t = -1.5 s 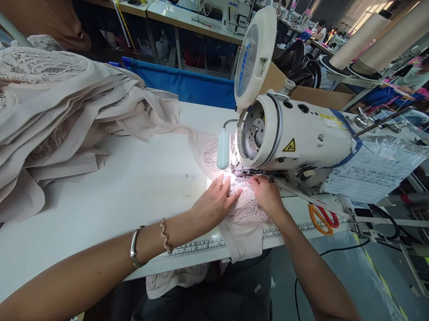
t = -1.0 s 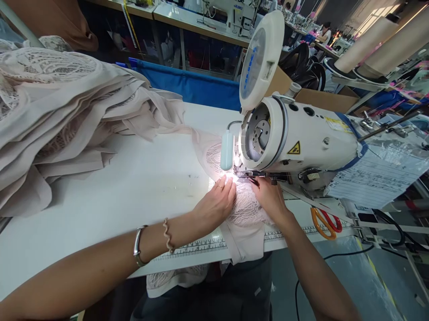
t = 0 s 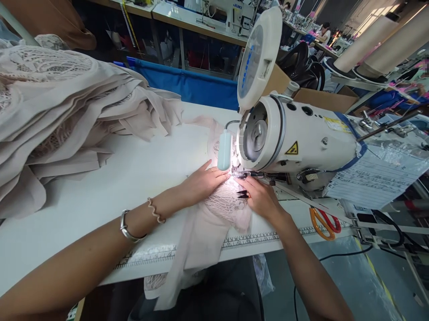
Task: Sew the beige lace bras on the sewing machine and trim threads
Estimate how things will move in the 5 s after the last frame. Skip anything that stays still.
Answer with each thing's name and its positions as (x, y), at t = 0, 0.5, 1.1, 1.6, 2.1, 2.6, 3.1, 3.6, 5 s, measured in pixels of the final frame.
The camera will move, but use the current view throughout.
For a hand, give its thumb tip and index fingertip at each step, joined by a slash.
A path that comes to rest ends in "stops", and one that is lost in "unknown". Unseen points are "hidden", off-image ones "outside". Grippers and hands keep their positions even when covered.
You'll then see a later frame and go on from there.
beige lace bra: (220, 194) (220, 199) (213, 195) (210, 193) (208, 189) (208, 177) (205, 170) (207, 168) (205, 147)
small black thread snips: (243, 194) (251, 193) (246, 200) (248, 204) (247, 202) (247, 201) (250, 205) (252, 204) (241, 217)
left hand: (216, 178)/(230, 178) (230, 196)/(233, 201) (230, 187)/(229, 190) (222, 182)/(226, 190) (222, 182)/(228, 190) (226, 185)/(227, 187) (225, 190)/(225, 175) (222, 191)/(236, 190) (57, 118)/(5, 95)
right hand: (253, 191)/(235, 180) (253, 190)/(238, 184) (251, 187)/(234, 187) (244, 190)/(234, 192) (245, 190)/(233, 188) (246, 189)/(233, 188) (242, 191)/(236, 195) (246, 190)/(240, 197) (250, 211)/(238, 210)

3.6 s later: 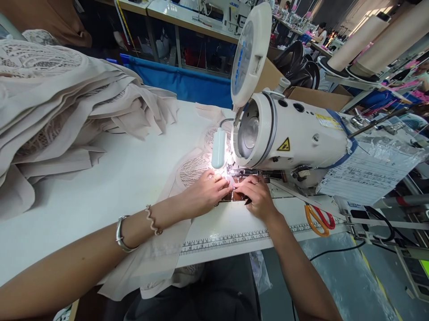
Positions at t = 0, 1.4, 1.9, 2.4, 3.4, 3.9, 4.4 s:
beige lace bra: (201, 166) (199, 143) stops
beige lace bra: hidden outside (49, 203) (184, 280) (202, 242) (202, 243) (202, 237)
small black thread snips: (247, 202) (237, 215) (238, 212) (227, 276) (230, 231) (227, 231) (219, 226)
left hand: (217, 189)/(232, 188) (43, 114)/outside unknown
right hand: (242, 188)/(235, 195) (245, 209)/(233, 208) (243, 208)/(233, 206) (203, 293)/outside (218, 223)/(224, 241) (208, 238)/(227, 242) (216, 221)/(212, 228)

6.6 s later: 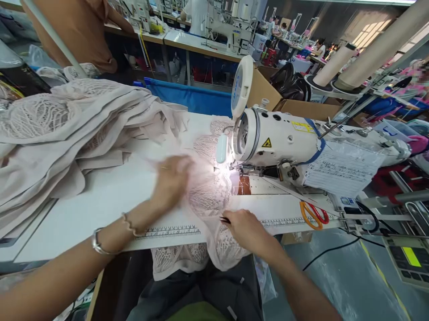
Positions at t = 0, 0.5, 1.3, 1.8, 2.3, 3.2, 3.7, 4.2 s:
beige lace bra: (214, 212) (235, 211) (235, 213) (235, 211) (235, 210) (229, 203) (223, 207) (228, 201)
small black thread snips: (226, 221) (239, 182) (233, 190) (233, 190) (236, 185) (233, 183) (243, 213) (242, 194)
left hand: (189, 171)/(196, 162) (231, 192)/(234, 192) (233, 198)/(233, 184) (233, 195)/(231, 177) (231, 194)/(230, 181) unknown
right hand: (227, 220)/(226, 224) (239, 182)/(238, 184) (236, 183)/(231, 178) (238, 186)/(231, 176) (239, 185)/(234, 179) (237, 180)/(231, 181) (238, 203)/(245, 214) (246, 194)/(234, 179)

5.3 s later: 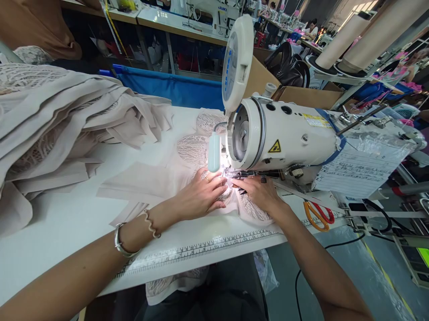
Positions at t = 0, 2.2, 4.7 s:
beige lace bra: (196, 143) (151, 127) (148, 272)
small black thread snips: (242, 191) (215, 233) (197, 250)
left hand: (227, 202)/(225, 190) (103, 85)/(141, 95) (137, 307)/(164, 281)
right hand: (249, 186)/(232, 181) (201, 229)/(199, 242) (171, 260)/(184, 264)

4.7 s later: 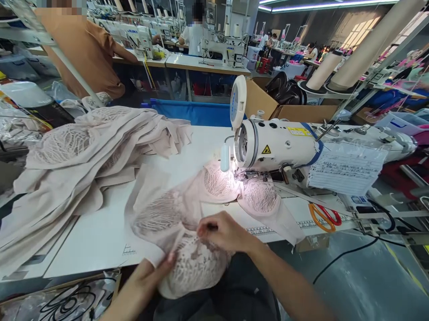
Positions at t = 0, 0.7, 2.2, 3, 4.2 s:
beige lace bra: (180, 239) (231, 305) (253, 286) (235, 281) (240, 281)
small black thread snips: (212, 227) (261, 283) (274, 298) (295, 285) (260, 278)
left hand: (171, 264)/(187, 257) (217, 285)/(200, 299) (253, 300)/(252, 285) (208, 264)/(208, 262) (247, 284)/(243, 297)
right hand: (196, 228)/(203, 239) (245, 292)/(257, 295) (255, 290)/(261, 309) (277, 284)/(276, 290) (245, 280)/(248, 287)

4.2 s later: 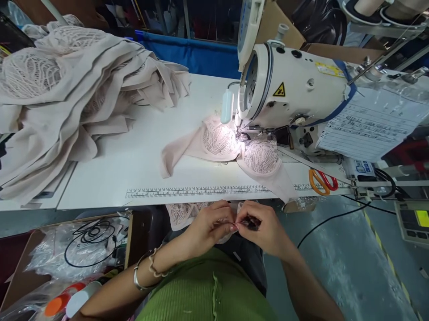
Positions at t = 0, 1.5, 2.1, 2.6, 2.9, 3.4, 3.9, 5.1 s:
beige lace bra: (231, 223) (229, 220) (228, 221) (220, 223) (243, 247) (199, 229) (206, 215) (190, 206)
small black thread snips: (250, 222) (264, 212) (250, 214) (244, 222) (283, 260) (248, 218) (238, 222) (262, 146)
left hand: (237, 225)/(233, 234) (237, 213)/(233, 220) (236, 215)/(235, 219) (233, 208)/(231, 213) (226, 212)/(240, 201) (169, 222)/(169, 231) (194, 212)/(204, 210) (221, 154)/(229, 159)
right hand: (236, 222)/(238, 227) (252, 205)/(248, 215) (235, 212)/(238, 214) (232, 225)/(234, 224) (266, 282)/(266, 263) (237, 219)/(242, 226) (238, 211)/(232, 211) (257, 141)/(257, 139)

